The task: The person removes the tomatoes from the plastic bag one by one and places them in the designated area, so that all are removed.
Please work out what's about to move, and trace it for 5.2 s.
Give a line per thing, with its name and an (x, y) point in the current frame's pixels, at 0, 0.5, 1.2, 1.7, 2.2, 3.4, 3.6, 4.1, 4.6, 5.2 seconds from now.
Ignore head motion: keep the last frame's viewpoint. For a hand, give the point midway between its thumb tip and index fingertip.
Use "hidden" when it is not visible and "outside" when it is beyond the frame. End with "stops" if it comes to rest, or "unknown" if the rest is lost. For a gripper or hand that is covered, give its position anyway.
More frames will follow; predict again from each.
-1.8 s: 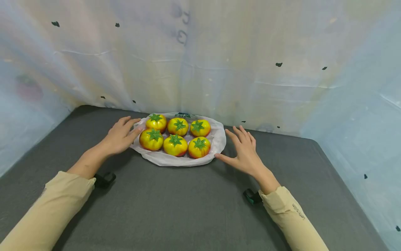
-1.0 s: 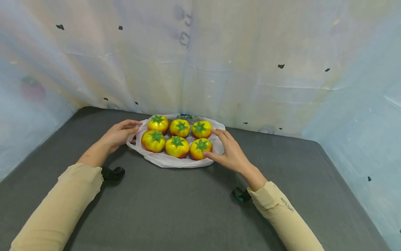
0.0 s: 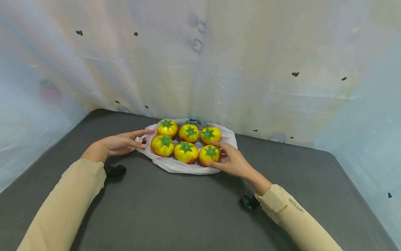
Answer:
yellow-red tomato: (210, 155) (210, 156) (210, 151) (218, 145) (233, 138) (250, 138) (250, 141) stops
right hand: (207, 154) (207, 155) (210, 150) (217, 144) (231, 137) (249, 136) (249, 138) (249, 140) (243, 131) (221, 127)

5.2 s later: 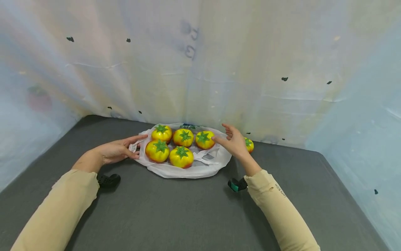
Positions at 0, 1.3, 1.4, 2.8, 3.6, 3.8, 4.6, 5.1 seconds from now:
yellow-red tomato: (205, 140) (206, 139) (208, 138) (234, 138) (253, 138) (258, 139) (267, 143) (270, 147)
right hand: (215, 131) (204, 139) (206, 138) (232, 138) (252, 138) (256, 138) (265, 142) (269, 146)

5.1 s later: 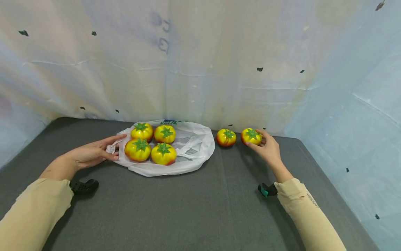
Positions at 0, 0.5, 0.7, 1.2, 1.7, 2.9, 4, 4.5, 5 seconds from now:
right hand: (250, 137) (250, 138) (250, 138) (251, 138) (252, 134) (230, 129) (204, 138) (192, 140) (181, 143)

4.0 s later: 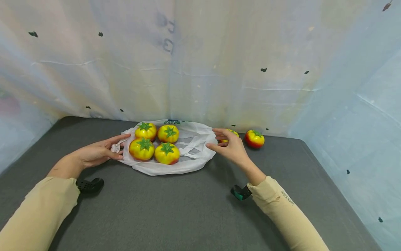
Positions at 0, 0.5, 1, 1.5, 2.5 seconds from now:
right hand: (207, 138) (195, 140) (184, 142) (174, 144) (163, 151)

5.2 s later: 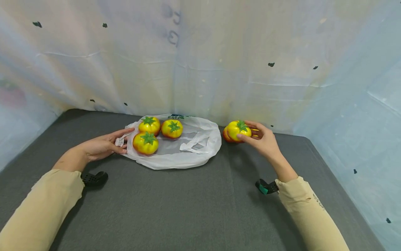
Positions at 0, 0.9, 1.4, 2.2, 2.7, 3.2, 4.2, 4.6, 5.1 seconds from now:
yellow-red tomato: (239, 131) (259, 130) (272, 130) (282, 134) (283, 139) stops
right hand: (240, 129) (261, 128) (274, 128) (285, 130) (285, 136) (286, 140) (289, 130) (277, 125) (256, 122)

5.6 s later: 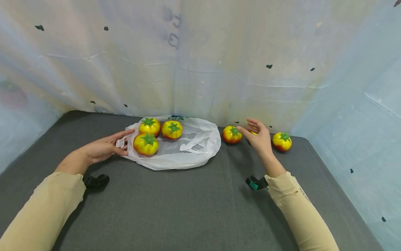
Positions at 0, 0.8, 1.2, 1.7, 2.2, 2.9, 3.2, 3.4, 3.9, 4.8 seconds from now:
right hand: (241, 124) (222, 124) (212, 126) (195, 130) (185, 128) (174, 127) (171, 126) stops

